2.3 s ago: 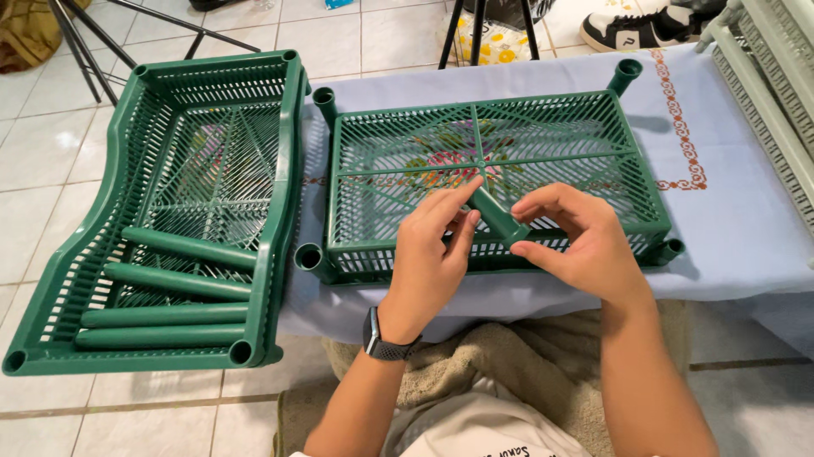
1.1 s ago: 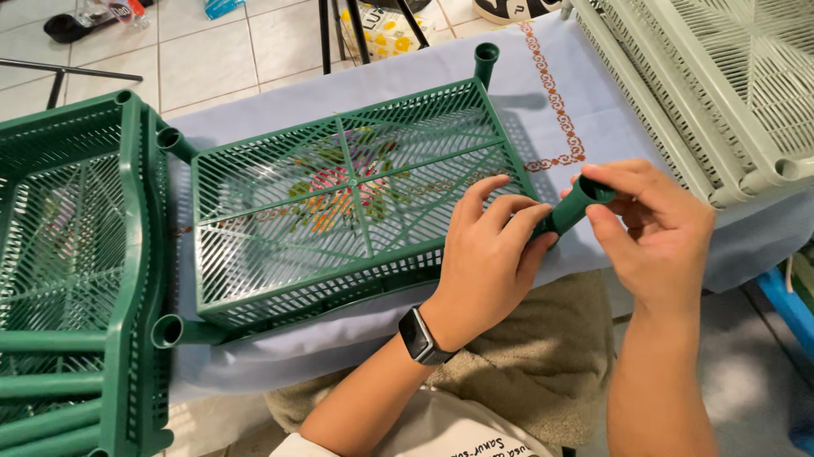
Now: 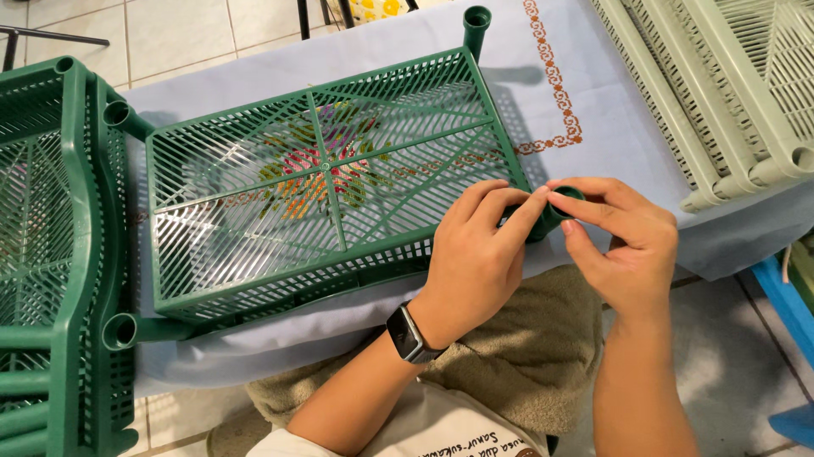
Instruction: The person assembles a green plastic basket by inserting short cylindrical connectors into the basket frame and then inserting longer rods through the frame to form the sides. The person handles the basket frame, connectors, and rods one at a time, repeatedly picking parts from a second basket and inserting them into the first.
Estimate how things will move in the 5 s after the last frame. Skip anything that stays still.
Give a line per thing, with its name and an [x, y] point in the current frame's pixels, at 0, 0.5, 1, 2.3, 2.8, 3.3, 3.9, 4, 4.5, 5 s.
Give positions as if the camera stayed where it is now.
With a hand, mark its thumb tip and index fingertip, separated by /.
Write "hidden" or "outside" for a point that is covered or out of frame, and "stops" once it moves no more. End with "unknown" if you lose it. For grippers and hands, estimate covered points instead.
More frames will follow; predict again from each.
left hand: [513, 235]/[544, 186] [517, 233]/[542, 192] [525, 240]/[538, 199] [365, 281]/[354, 240] [336, 304]/[313, 255] [333, 299]/[310, 257] [334, 301]/[312, 258] [333, 301]/[311, 258] [334, 303]/[310, 259] [329, 291]/[313, 244]
right hand: [566, 221]/[556, 191] [563, 223]/[555, 195] [565, 222]/[557, 193] [422, 257]/[406, 233] [410, 263]/[396, 223] [406, 286]/[395, 226] [408, 284]/[394, 226] [408, 283]/[395, 227] [411, 282]/[396, 227] [402, 291]/[395, 232]

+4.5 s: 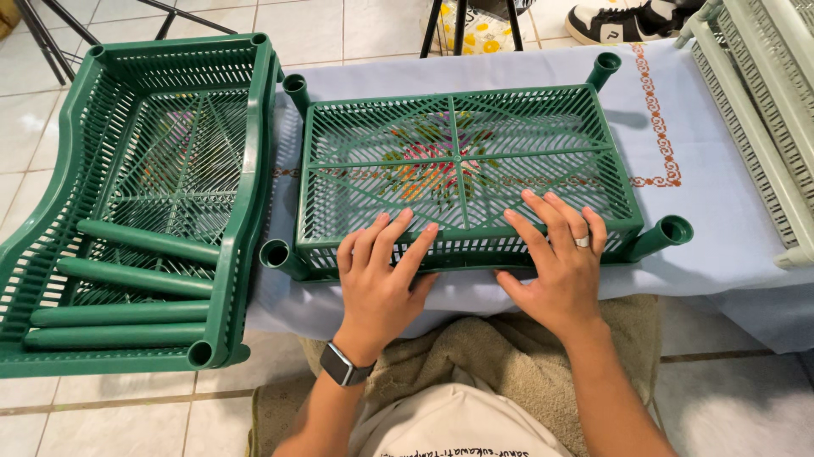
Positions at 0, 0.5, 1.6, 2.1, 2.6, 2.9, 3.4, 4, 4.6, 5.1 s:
green slotted plastic basket: [459, 175] [457, 172] [557, 128] [392, 78] [405, 90] [453, 106] [538, 135] [531, 142] stops
left hand: [433, 271]/[432, 223] [429, 260]/[435, 212] [459, 235]/[427, 165] [423, 194]/[353, 140] [347, 200]/[356, 150] [352, 187]/[393, 162] [423, 167]/[445, 136] [431, 162]/[455, 162] [440, 171]/[453, 161] [435, 171]/[449, 155]
right hand: [500, 270]/[508, 214] [492, 275]/[507, 217] [513, 304]/[542, 286] [500, 284]/[515, 249] [575, 250]/[578, 203] [654, 241]/[670, 197] [687, 255]/[674, 240] [687, 250]/[674, 240] [677, 244]/[664, 235] [678, 252]/[668, 236]

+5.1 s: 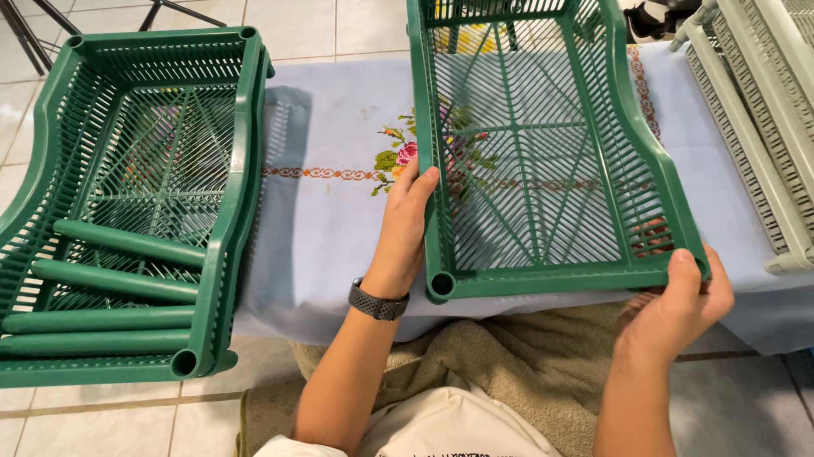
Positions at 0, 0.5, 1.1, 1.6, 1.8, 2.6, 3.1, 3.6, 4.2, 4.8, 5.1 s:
left hand: [434, 169]/[448, 153] [435, 172]/[448, 160] [434, 174]/[423, 140] [432, 175]/[422, 142] [439, 188]/[423, 145] [438, 226]/[425, 170] [431, 277]/[415, 207] [437, 322]/[439, 278] [442, 329]/[447, 294] [430, 338]/[428, 294] [402, 354]/[402, 314]
right hand: [681, 257]/[671, 240] [676, 255]/[667, 241] [683, 253]/[679, 234] [583, 268]/[593, 254] [577, 276]/[577, 262] [577, 277]/[577, 263] [540, 287]/[539, 270] [472, 302]/[468, 286] [471, 301]/[465, 288] [465, 305]/[463, 287] [424, 331]/[418, 314]

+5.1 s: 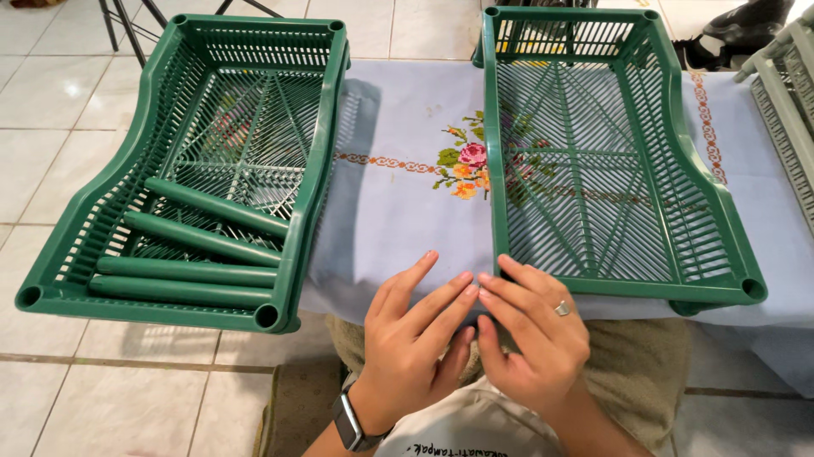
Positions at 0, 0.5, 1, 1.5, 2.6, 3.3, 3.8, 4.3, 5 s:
long green rod: [216, 207] [216, 207] [216, 207] [216, 207] [214, 203] [219, 195] [212, 165] [338, 137] [303, 175]
left hand: [466, 327]/[472, 287] [411, 337]/[407, 297] [353, 339]/[344, 293] [288, 328]/[274, 281] [253, 281]/[212, 219] [255, 282]/[218, 219] [250, 271]/[203, 199] [258, 269]/[235, 190] [319, 298]/[256, 193]
right hand: [489, 307]/[487, 289] [425, 313]/[421, 296] [375, 308]/[365, 291] [313, 298]/[296, 281] [272, 229]/[262, 200] [271, 220]/[268, 196] [247, 145]/[235, 114] [378, 62]/[376, 62] [282, 163]/[287, 107]

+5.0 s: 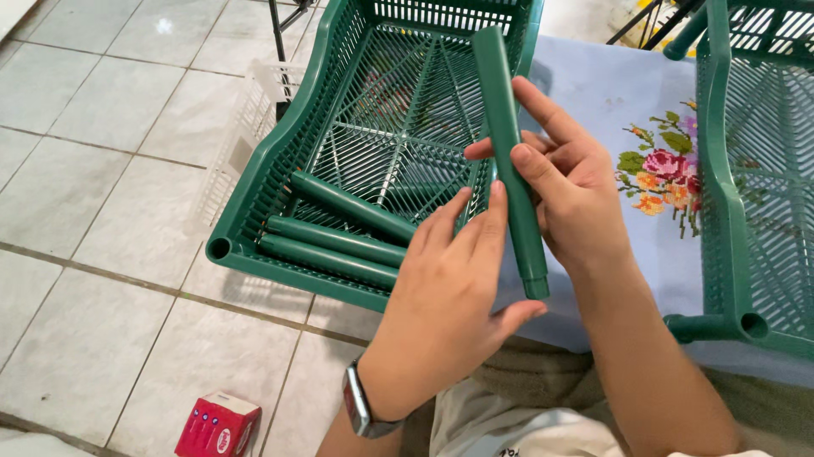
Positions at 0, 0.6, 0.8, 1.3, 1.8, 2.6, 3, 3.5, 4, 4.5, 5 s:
long green rod: [510, 163] [515, 169] [514, 170] [521, 172] [600, 183] outside outside outside outside outside outside
left hand: [535, 312]/[494, 184] [515, 307]/[504, 188] [513, 306]/[505, 188] [524, 313]/[510, 191] [590, 353]/[593, 219] [751, 409]/[810, 268] [803, 422]/outside outside [770, 337]/[800, 320] [751, 334]/[787, 322] [778, 351]/[803, 324]
right hand: [514, 149]/[515, 81] [535, 138]/[510, 112] [535, 139]/[509, 113] [540, 142]/[515, 114] [632, 154]/[592, 115] outside outside outside outside outside outside

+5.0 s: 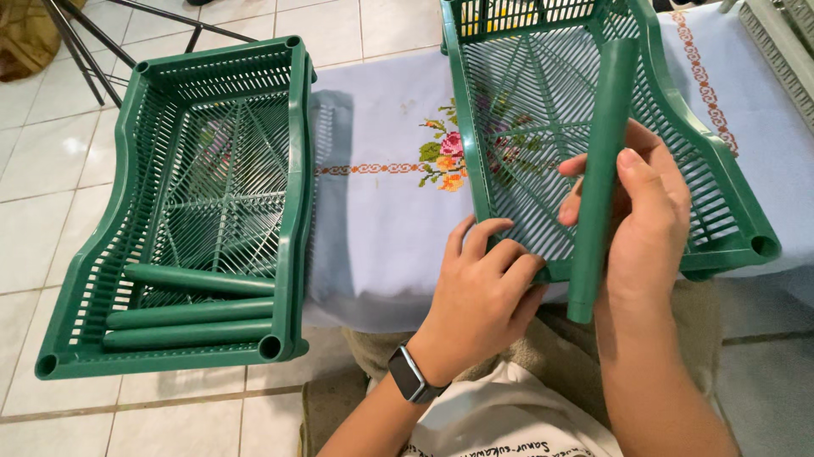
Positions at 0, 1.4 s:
green slotted plastic basket: [570, 129] [576, 160]
long green rod: [600, 182] [658, 23]
left hand: [537, 290]/[539, 262] [597, 62]/[590, 59]
right hand: [629, 153]/[607, 124] outside

